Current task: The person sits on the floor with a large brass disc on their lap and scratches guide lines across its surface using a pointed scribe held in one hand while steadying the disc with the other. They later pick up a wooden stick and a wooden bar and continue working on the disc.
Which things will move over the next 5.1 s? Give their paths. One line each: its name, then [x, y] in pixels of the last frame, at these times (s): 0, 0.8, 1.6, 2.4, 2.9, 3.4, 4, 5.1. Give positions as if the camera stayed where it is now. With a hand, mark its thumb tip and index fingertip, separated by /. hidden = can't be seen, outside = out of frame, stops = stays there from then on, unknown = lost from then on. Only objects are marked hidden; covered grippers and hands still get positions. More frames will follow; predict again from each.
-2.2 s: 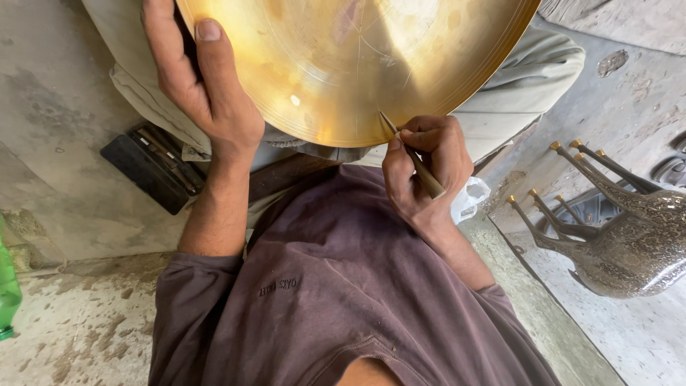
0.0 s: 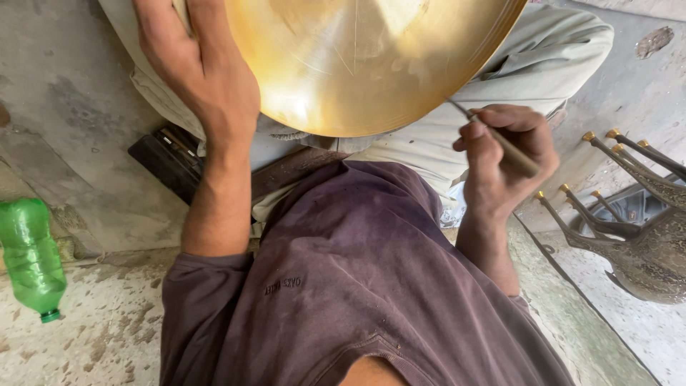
large brass disc: hidden [338, 34] [343, 35] [347, 37] [358, 40] [358, 45] [357, 41] [340, 36]
pointed metal scribe: [496, 138] [433, 111] [438, 111] [427, 124] [413, 134] [387, 95] [413, 111] [561, 122]
right hand: [488, 121]/[491, 120] [426, 99]/[437, 97] [429, 93]/[439, 100] [420, 110]/[430, 113] [405, 119]/[416, 122] [367, 98]/[373, 84] [403, 101]/[403, 100] [565, 106]/[560, 112]

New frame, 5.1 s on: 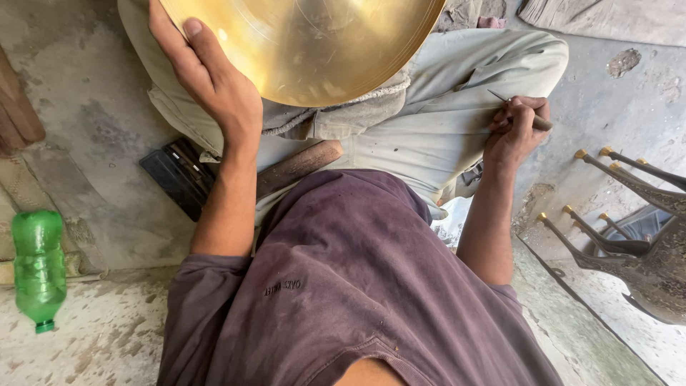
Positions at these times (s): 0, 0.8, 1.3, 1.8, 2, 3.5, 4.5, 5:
large brass disc: [305, 30] [325, 37] [313, 16] outside outside [288, 42] [303, 13] outside
pointed metal scribe: [522, 112] [522, 111] [456, 38] outside [477, 79] [270, 164] [194, 69] [239, 59]
white rope: [295, 121] hidden hidden hidden hidden [334, 102] [312, 63] [330, 93]
left hand: [195, 30]/[168, 1] [200, 41]/[181, 19] [248, 80]/[237, 57] [243, 113]/[232, 124] [296, 120]/[290, 99] [282, 137]/[286, 121] [198, 24]/[200, 19] unknown
right hand: [522, 96]/[520, 103] [525, 93]/[520, 94] [433, 7]/[440, 13] outside [390, 108]/[419, 101] outside/[415, 11] [410, 16]/[407, 12] [397, 15]/[400, 15]

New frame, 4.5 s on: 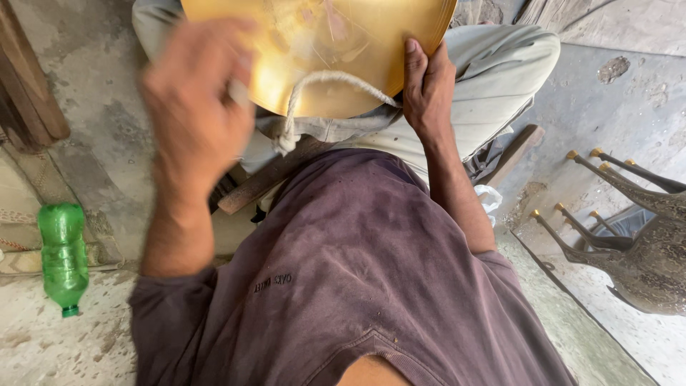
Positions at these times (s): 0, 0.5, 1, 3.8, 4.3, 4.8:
large brass disc: [322, 38] [319, 22] [331, 34] [325, 79] [326, 66] [333, 52]
pointed metal scribe: [236, 91] [271, 81] [303, 73] hidden hidden hidden
white rope: [327, 77] [342, 103] [342, 103] hidden hidden hidden
right hand: [414, 40]/[411, 34] [402, 37]/[404, 35] [384, 127]/[400, 100] unknown

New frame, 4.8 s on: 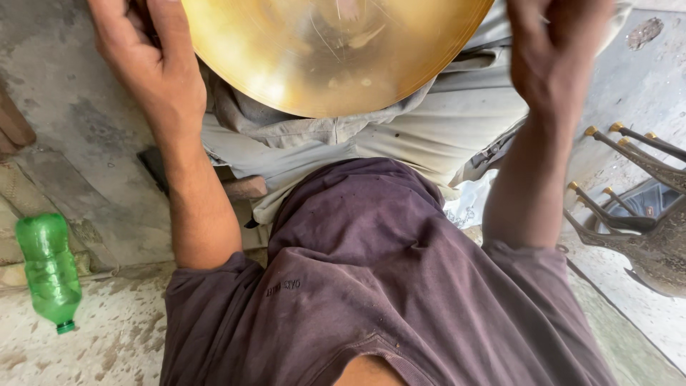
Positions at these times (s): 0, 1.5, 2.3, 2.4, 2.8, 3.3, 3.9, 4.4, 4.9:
large brass disc: [338, 38] [319, 32] stops
pointed metal scribe: hidden hidden [148, 62] [157, 62] [184, 68] [155, 73] [178, 64] [188, 53] [203, 27]
long wooden bar: hidden hidden [515, 137] [507, 143] [529, 143] [590, 141] [591, 48] [593, 39] [594, 42]
left hand: outside [125, 3]/outside [188, 70]/[138, 46] [194, 68]/[149, 43] [213, 72]/[166, 42] [196, 83]/[157, 64] [222, 70]/[177, 45] [224, 55]/[186, 29] [245, 34]/[213, 7]

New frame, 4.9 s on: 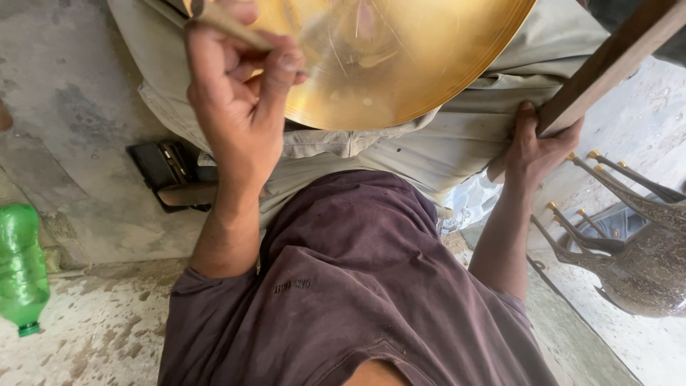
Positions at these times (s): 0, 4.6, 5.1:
long wooden bar: [595, 80] [612, 82] [607, 89]
right hand: [531, 96]/[563, 82] [589, 94]/[624, 64] [576, 103]/[624, 72]

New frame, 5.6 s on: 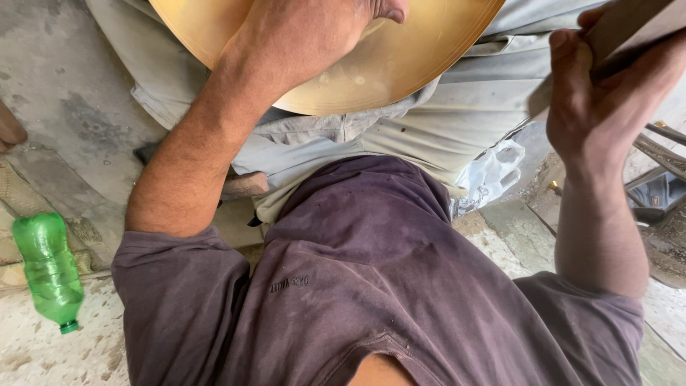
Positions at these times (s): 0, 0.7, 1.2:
long wooden bar: [622, 38] [605, 39] [602, 41]
right hand: [612, 46]/outside [560, 58]/[650, 3] [560, 58]/[599, 13]

